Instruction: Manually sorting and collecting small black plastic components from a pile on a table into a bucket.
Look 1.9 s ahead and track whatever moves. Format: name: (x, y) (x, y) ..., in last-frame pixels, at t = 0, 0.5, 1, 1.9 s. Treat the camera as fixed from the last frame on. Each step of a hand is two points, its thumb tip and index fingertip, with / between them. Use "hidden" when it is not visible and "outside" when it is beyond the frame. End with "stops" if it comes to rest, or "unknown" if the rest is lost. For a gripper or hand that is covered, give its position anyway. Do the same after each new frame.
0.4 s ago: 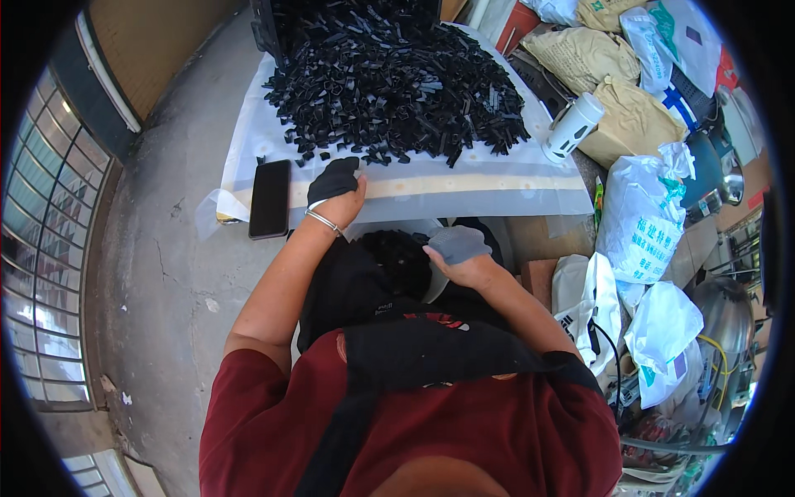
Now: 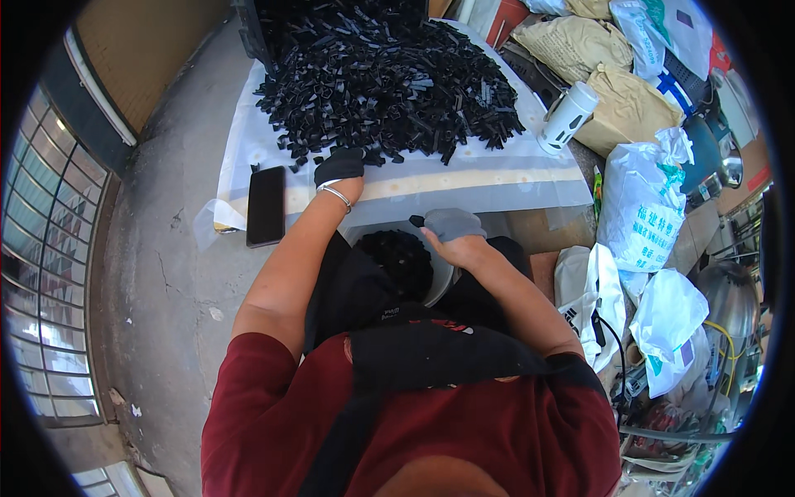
black plastic strip piece: hidden (438, 149) (441, 188) (406, 208)
small black plastic clip: hidden hidden (357, 182) (388, 207)
left hand: (359, 167)/(359, 154) (354, 171)/(356, 166) (360, 185)/(354, 187) (377, 196)/(384, 218)
right hand: (426, 230)/(434, 229) (441, 157)/(451, 154) (448, 194)/(446, 185) (415, 218)/(416, 208)

